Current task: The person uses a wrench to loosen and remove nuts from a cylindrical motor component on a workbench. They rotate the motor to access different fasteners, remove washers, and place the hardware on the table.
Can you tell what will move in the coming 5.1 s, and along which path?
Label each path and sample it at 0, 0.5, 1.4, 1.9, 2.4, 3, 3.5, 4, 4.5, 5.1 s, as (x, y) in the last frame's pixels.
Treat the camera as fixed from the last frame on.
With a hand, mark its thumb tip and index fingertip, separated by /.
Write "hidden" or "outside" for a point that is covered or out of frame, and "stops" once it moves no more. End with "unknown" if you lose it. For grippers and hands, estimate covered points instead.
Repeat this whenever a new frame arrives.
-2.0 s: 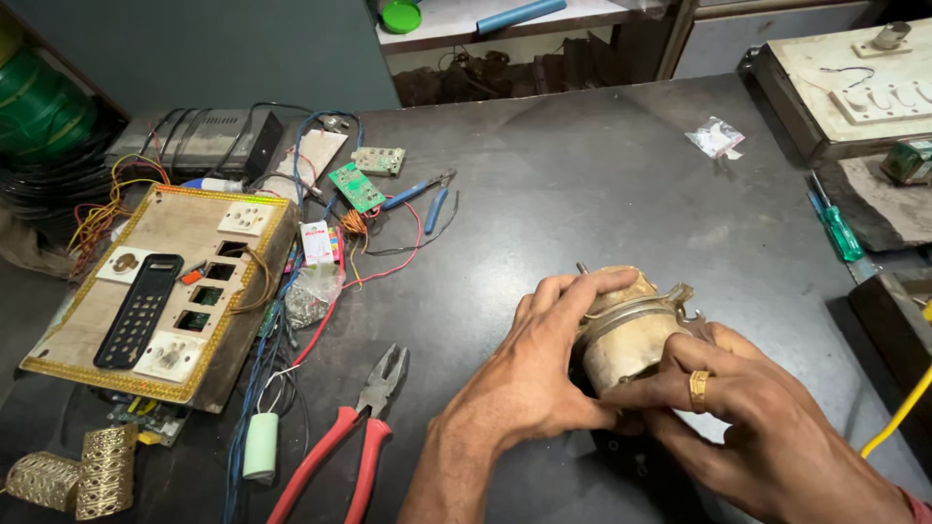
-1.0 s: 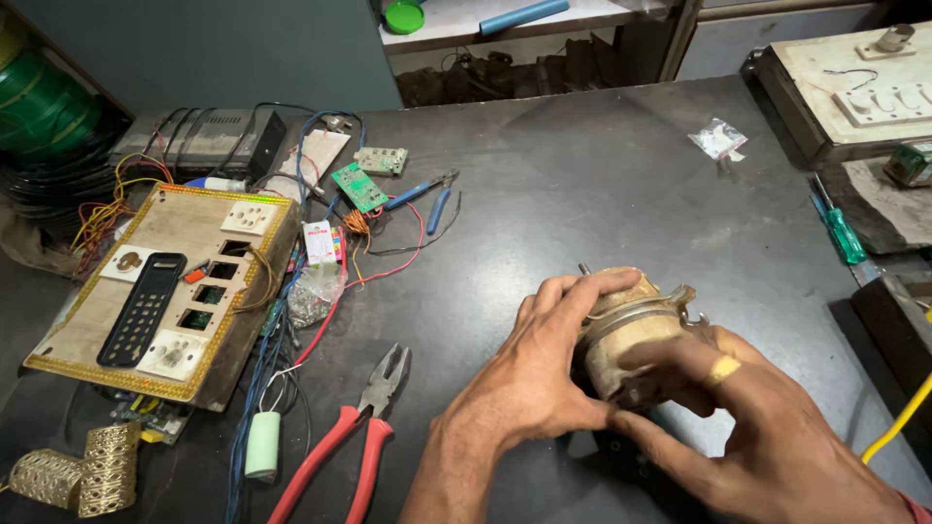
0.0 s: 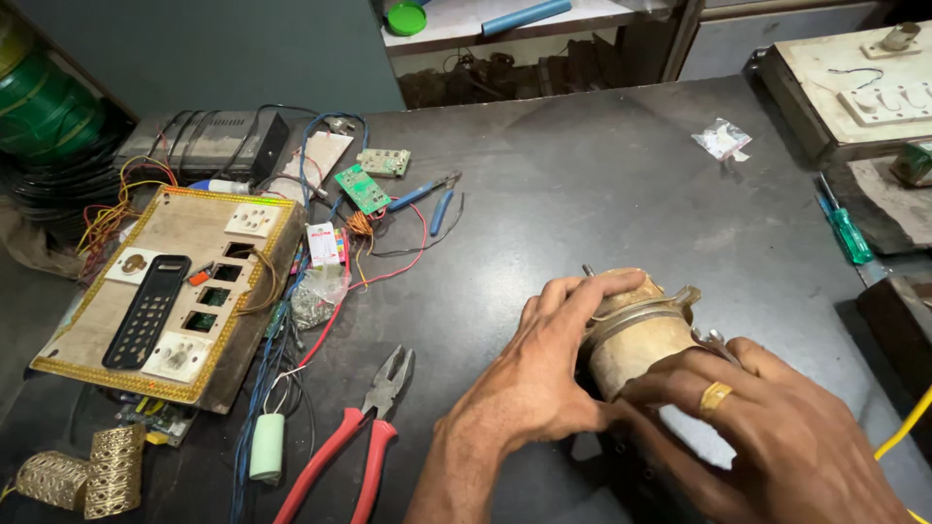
small steel wrench: (717, 346) (717, 350) (708, 356) (714, 352) (717, 351) (685, 419) (745, 358) (708, 361) (720, 369) (718, 367)
left hand: (629, 420)/(634, 282) (628, 421)/(636, 281) (623, 427)/(636, 283) (632, 427)/(636, 284) (633, 433)/(634, 283) (634, 440)/(636, 283) (630, 431)/(638, 282) (628, 428)/(635, 282) (628, 426)/(632, 284) (621, 423)/(634, 282)
right hand: (650, 444)/(643, 401) (655, 440)/(651, 397) (657, 445)/(659, 407) (640, 438)/(642, 399) (646, 450)/(648, 409) (685, 495)/(688, 481) (691, 467)/(678, 435) (647, 435)/(640, 394) (640, 422)/(659, 392) (638, 412)/(656, 384)

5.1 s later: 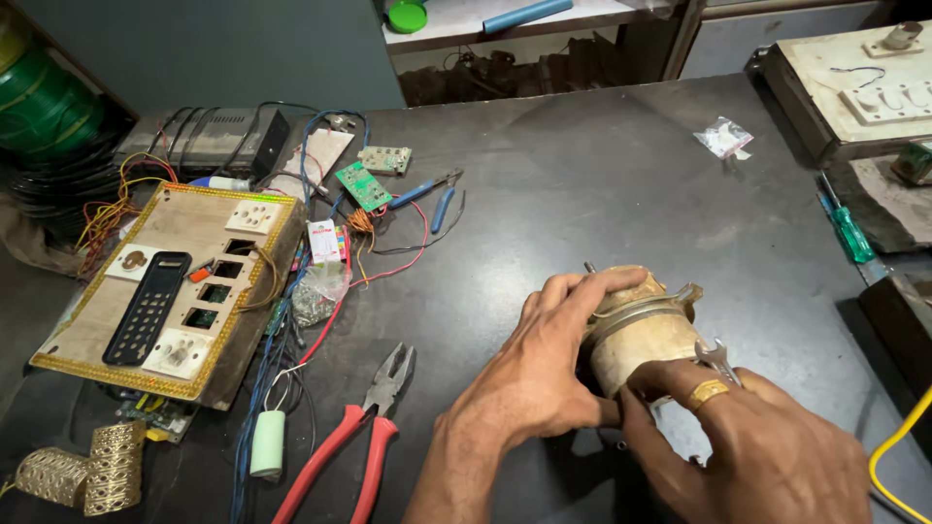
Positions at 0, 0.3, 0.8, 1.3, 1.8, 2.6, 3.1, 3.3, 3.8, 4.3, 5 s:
cylindrical motor: (642, 336) (642, 336) (643, 334) (628, 285) (627, 283) (622, 288) (611, 293) (611, 301) stops
small steel wrench: (721, 364) (719, 362) (730, 360) (705, 307) (706, 299) (695, 371) (757, 285) (746, 289) (722, 296) (718, 301) (713, 307)
left hand: (623, 419)/(638, 278) (615, 418)/(638, 278) (619, 409)/(639, 278) (598, 353)/(602, 239) (598, 348)/(601, 238) (627, 357)/(595, 235) (641, 348)/(611, 226) (638, 400)/(569, 222) (604, 378)/(580, 234) (556, 373)/(554, 248) (581, 353)/(569, 331)
right hand: (641, 409)/(658, 380) (641, 411)/(662, 388) (635, 406)/(659, 388) (610, 357)/(626, 337) (597, 355)/(618, 327) (658, 461)/(664, 463) (676, 347)/(680, 295) (737, 315)/(702, 265) (744, 302)/(700, 299) (700, 298)/(696, 308) (656, 351)/(678, 335)

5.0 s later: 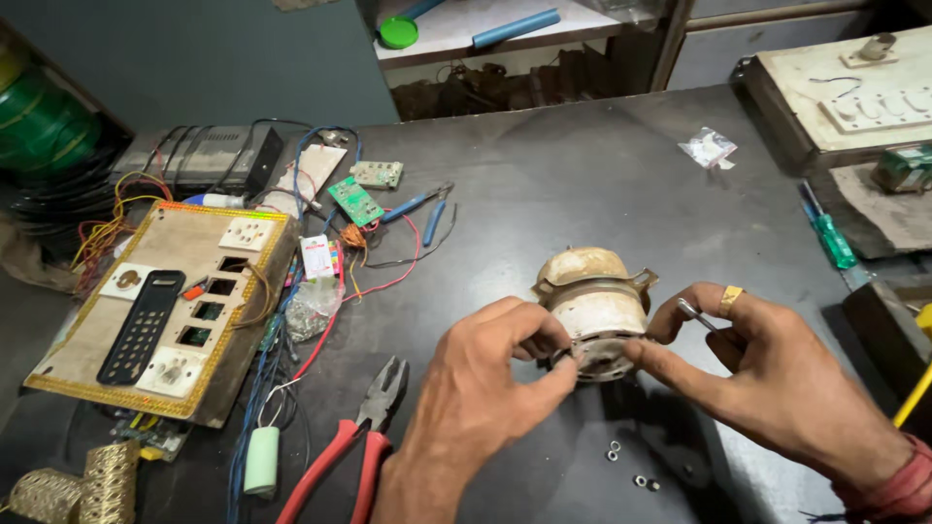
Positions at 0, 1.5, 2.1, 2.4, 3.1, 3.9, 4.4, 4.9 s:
cylindrical motor: (591, 311) (592, 314) (592, 315) (592, 314) (594, 312) (591, 317) (591, 315) (589, 291)
small steel wrench: (699, 316) (682, 320) (680, 321) (677, 320) (676, 320) (675, 320) (680, 322) (672, 332)
left hand: (568, 364)/(557, 343) (586, 466)/(566, 456) (579, 394)/(542, 399) (572, 385)/(541, 393) (567, 375)/(578, 385) (588, 429)/(590, 439) (628, 456)/(579, 451) (580, 335)/(556, 256)
right hand: (645, 360)/(666, 344) (632, 367)/(659, 328) (631, 366)/(649, 304) (628, 364)/(649, 305) (625, 359)/(641, 295) (626, 367)/(643, 315) (635, 359)/(652, 319) (626, 324)/(650, 325)

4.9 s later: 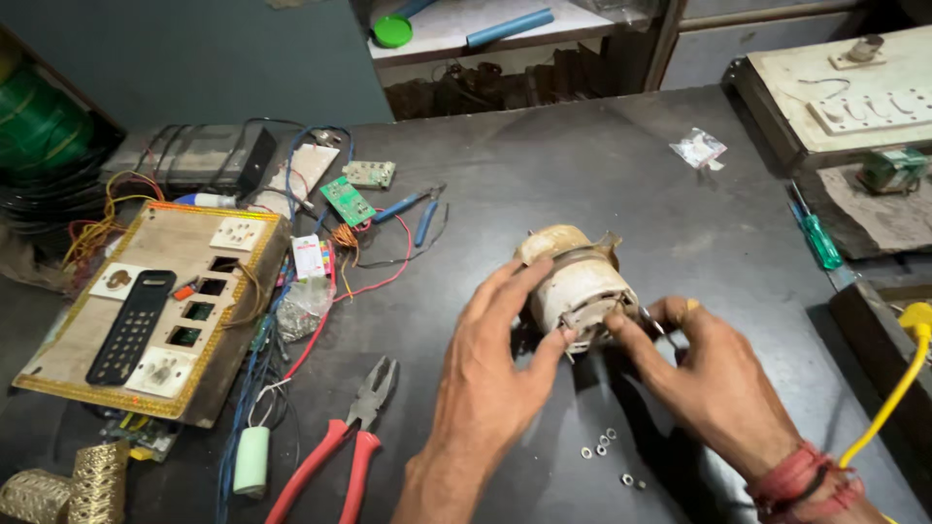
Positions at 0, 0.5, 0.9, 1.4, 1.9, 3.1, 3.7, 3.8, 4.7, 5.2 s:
cylindrical motor: (575, 288) (573, 290) (574, 290) (574, 290) (578, 290) (578, 288) (577, 290) (577, 291) (582, 298) (567, 330)
small steel wrench: (658, 329) (655, 326) (660, 329) (647, 383) (655, 348) hidden (646, 351) (649, 351) hidden hidden
left hand: (566, 332)/(542, 254) (563, 332)/(542, 260) (566, 334)/(544, 260) (576, 336)/(542, 263) (605, 322)/(542, 261) (599, 316)/(539, 240) (592, 329)/(545, 249) (595, 331)/(547, 254) (583, 339)/(550, 268) (548, 288)/(481, 265)
right hand: (613, 322)/(638, 322) (622, 330)/(622, 364) (623, 330)/(632, 354) (619, 404)/(632, 380) (619, 380)/(669, 399) (656, 295)/(637, 292) (635, 367)/(642, 348) (638, 367)/(648, 345) (578, 336)/(607, 274) (603, 344)/(598, 288)

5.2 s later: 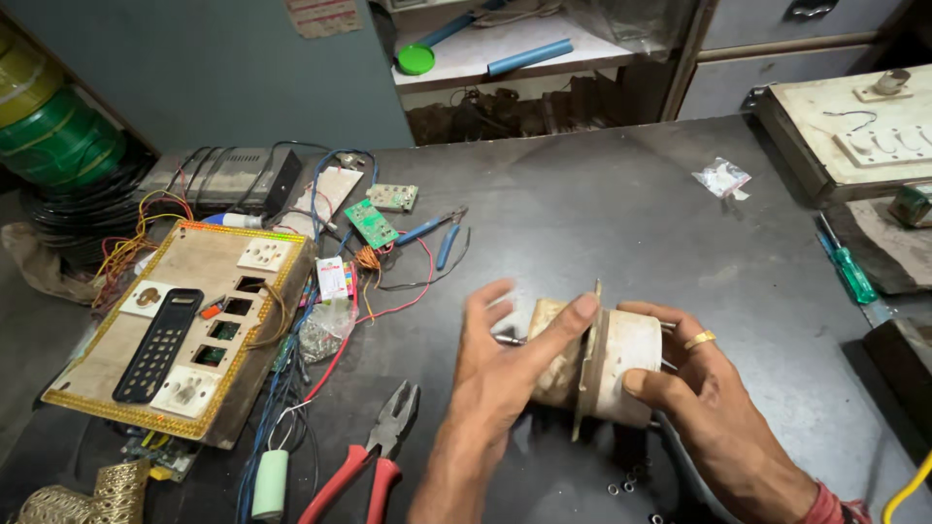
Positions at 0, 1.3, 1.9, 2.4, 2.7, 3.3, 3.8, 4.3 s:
cylindrical motor: (594, 361) (589, 348) (588, 353) (589, 353) (583, 353) (592, 339) (590, 347) (599, 352)
left hand: (578, 320)/(505, 292) (564, 297)/(566, 303) (563, 299)/(573, 312) (561, 301)/(571, 313) (551, 299)/(567, 307) (588, 303)/(523, 300) (595, 308)/(555, 305) (581, 305)/(587, 313)
right hand: (632, 377)/(625, 319) (598, 388)/(618, 311) (582, 386)/(616, 315) (596, 394)/(619, 319) (583, 389)/(616, 322) (590, 379)/(628, 325) (585, 388)/(627, 322) (615, 391)/(628, 306)

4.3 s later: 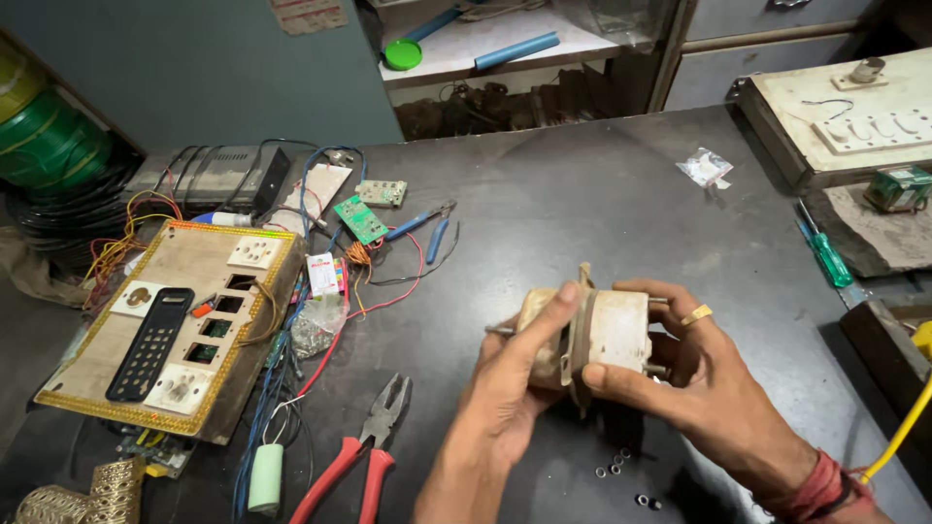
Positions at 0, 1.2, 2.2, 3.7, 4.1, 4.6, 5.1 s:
cylindrical motor: (582, 338) (608, 327) (582, 328) (566, 323) stops
left hand: (563, 291)/(571, 300) (610, 315)/(570, 290) (573, 306)/(554, 302) (559, 311)/(511, 306) (520, 348)/(515, 340) (516, 348)/(511, 336) (523, 350)/(517, 343)
right hand: (597, 375)/(610, 292) (668, 284)/(609, 281) (660, 306)/(645, 326) (679, 394)/(713, 403) (697, 427)/(727, 414) (618, 470)/(630, 418) (645, 424)/(612, 371)

